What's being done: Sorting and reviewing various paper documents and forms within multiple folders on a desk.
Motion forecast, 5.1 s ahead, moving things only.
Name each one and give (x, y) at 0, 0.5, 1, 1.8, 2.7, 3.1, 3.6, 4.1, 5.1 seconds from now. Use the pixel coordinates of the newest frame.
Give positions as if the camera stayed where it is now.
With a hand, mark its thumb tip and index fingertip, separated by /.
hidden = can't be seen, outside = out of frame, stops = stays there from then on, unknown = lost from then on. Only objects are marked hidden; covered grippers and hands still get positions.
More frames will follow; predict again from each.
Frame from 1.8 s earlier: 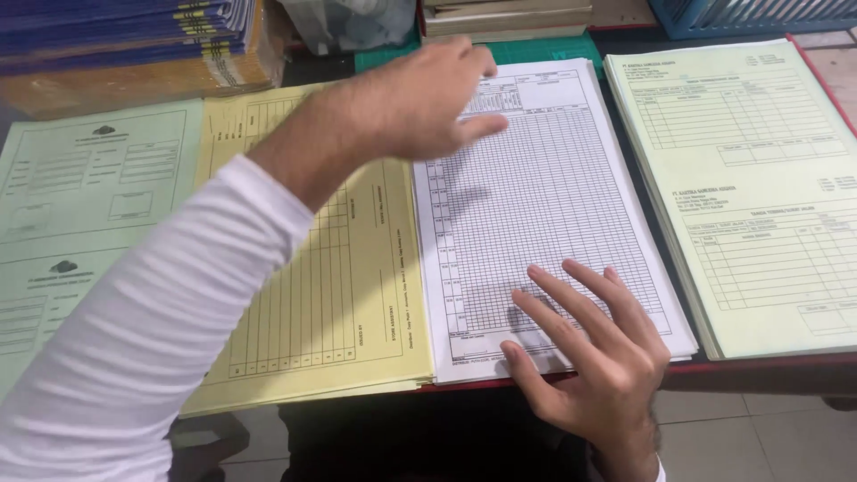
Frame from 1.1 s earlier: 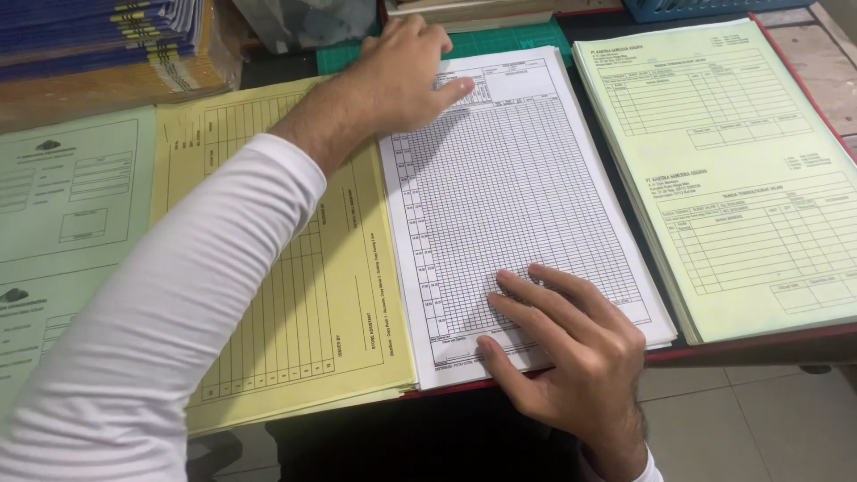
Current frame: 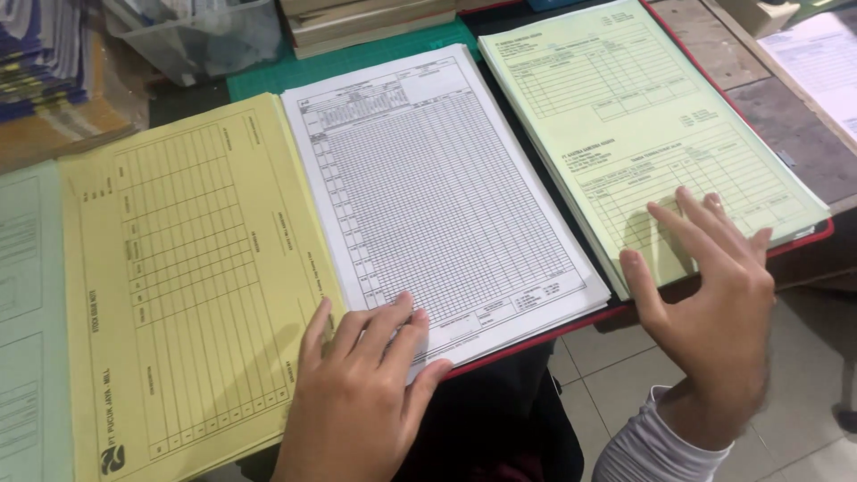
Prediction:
pale yellow delivery receipt form: (629, 131) (641, 129) (642, 132) (653, 143) (660, 141) (666, 148) (642, 158) (643, 156) (213, 332)
left hand: (447, 364)/(425, 321) (440, 358)/(428, 326) (440, 361)/(427, 332) (441, 364)/(429, 330) (444, 368)/(431, 332) (444, 370)/(430, 333) (445, 365)/(430, 330) (445, 363)/(429, 332) outside/(138, 477)
right hand: (624, 254)/(644, 210) (635, 250)/(648, 213) (617, 282)/(628, 231) (630, 313)/(616, 232) (713, 268)/(663, 239) (727, 269)/(689, 238) (639, 283)/(652, 278) (753, 280)/(692, 247) (426, 388)/(373, 411)

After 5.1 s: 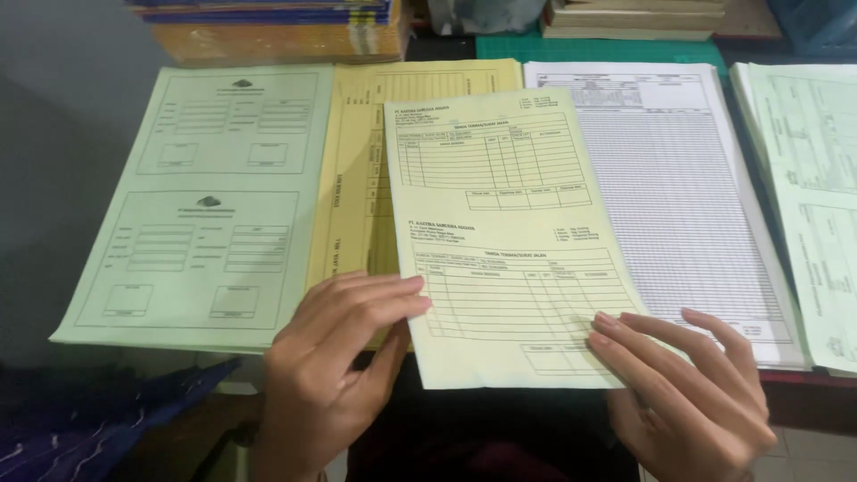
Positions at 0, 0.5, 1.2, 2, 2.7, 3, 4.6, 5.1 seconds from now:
pale yellow delivery receipt form: (498, 221) (403, 201) (396, 193) (393, 186) (386, 188) (382, 193) (412, 185) (420, 194)
left hand: (419, 318)/(427, 305) (381, 373)/(363, 313) (363, 345)/(360, 326) (351, 329)/(365, 317) (372, 343)/(376, 314) (410, 341)/(404, 281) (440, 318)/(431, 248) (444, 321)/(437, 248)
right hand: (640, 346)/(589, 344) (500, 313)/(467, 313) (485, 319)/(446, 308) (486, 307)/(448, 298) (464, 326)/(438, 293) (478, 326)/(447, 283) (371, 188)/(394, 81) (456, 277)/(437, 203)

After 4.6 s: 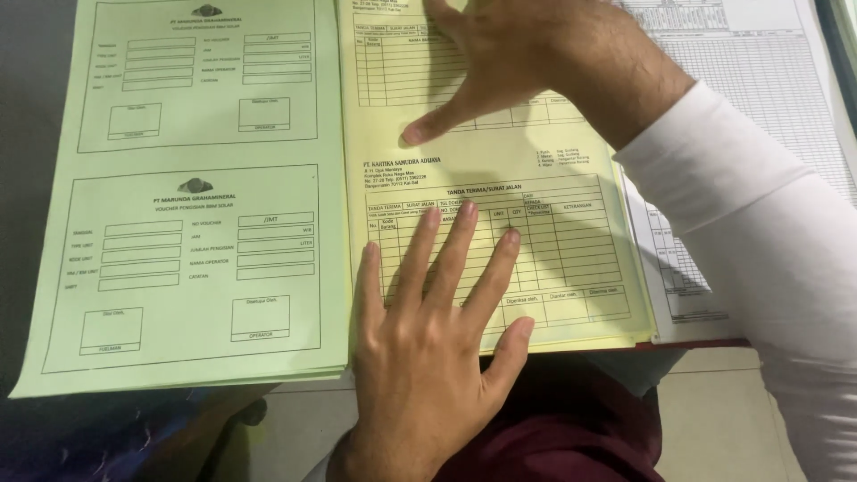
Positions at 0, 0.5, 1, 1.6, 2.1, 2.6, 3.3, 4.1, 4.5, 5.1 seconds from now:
green checklist form: outside outside outside outside outside (817, 183) (310, 323) (49, 269) (68, 246) (79, 237)
left hand: (530, 316)/(514, 231) (530, 318)/(517, 229) (566, 322)/(517, 241) (569, 329)/(504, 249) (579, 302)/(497, 241) (686, 325)/(714, 324) outside/(225, 463) (41, 475)/outside (30, 430)/outside (33, 430)/outside
right hand: (411, 153)/outside (530, 259)/(498, 167) (789, 400)/(798, 299) outside outside (739, 342)/(750, 338) (536, 396)/(509, 407) (290, 387)/(227, 393) (295, 372)/(225, 358) (261, 424)/(219, 387)

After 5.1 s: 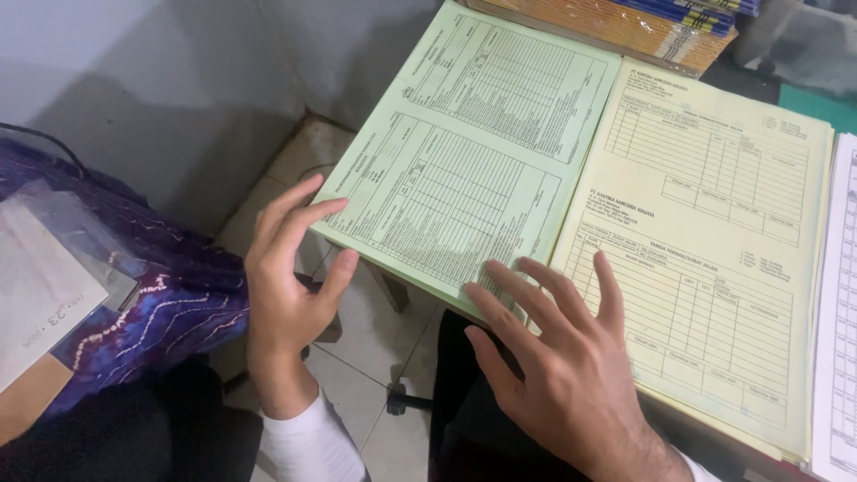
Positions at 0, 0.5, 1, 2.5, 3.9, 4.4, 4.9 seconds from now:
green checklist form: (475, 145) (464, 140) (440, 141) stops
left hand: (352, 246)/(340, 202) (468, 313)/(463, 272) (643, 375)/(579, 281) outside outside outside outside
right hand: (470, 332)/(470, 287) (471, 326)/(480, 294) outside outside outside outside outside

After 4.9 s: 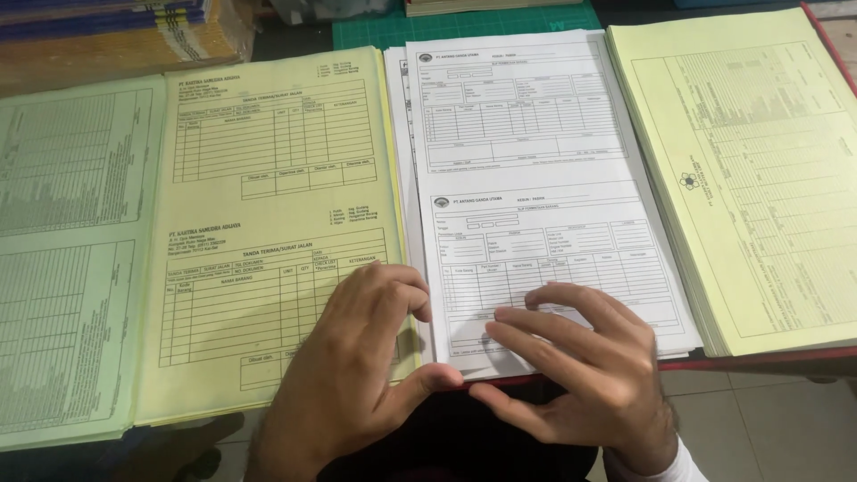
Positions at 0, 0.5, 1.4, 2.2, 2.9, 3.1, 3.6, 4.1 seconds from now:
white form with round logos: (536, 185) (532, 185) (524, 190) (523, 194) (520, 183) (517, 187) (516, 173) (516, 194)
left hand: (464, 374)/(420, 324) (478, 376)/(421, 299) (449, 74)/(408, 53) (438, 80)/(412, 54) (438, 67)/(392, 68) (445, 65)/(402, 71) (526, 342)/(537, 219) (525, 414)/(526, 303)
right hand: (468, 376)/(491, 331) (468, 377)/(489, 334) (460, 382)/(485, 335) (551, 392)/(573, 270) (548, 378)/(562, 288) (546, 373)/(558, 293) (541, 372)/(558, 295) (607, 346)/(606, 285)

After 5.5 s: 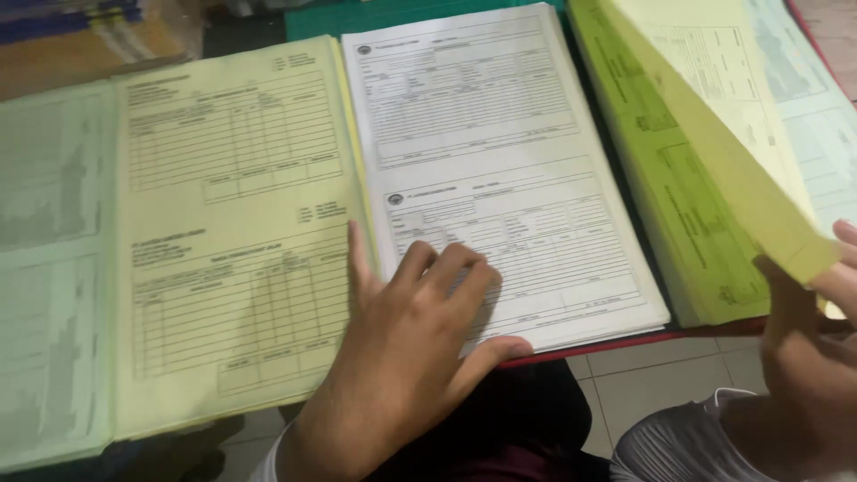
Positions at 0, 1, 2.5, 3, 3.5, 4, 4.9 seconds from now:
yellow form with flower logo: (730, 127) (222, 296) (201, 262) (184, 264) (196, 255) (214, 242) (169, 270)
left hand: (527, 343)/(484, 288) outside/(84, 467) (184, 448)/(166, 438) (215, 452)/(173, 424) (318, 422)/(248, 357) (327, 397)/(265, 351) (304, 465)/(224, 351)
right hand: (747, 268)/(750, 254) (437, 372)/(359, 396) (379, 361)/(320, 366) (380, 393)/(306, 356) (387, 390)/(309, 350) (190, 347)/(162, 289) (350, 439)/(283, 367)

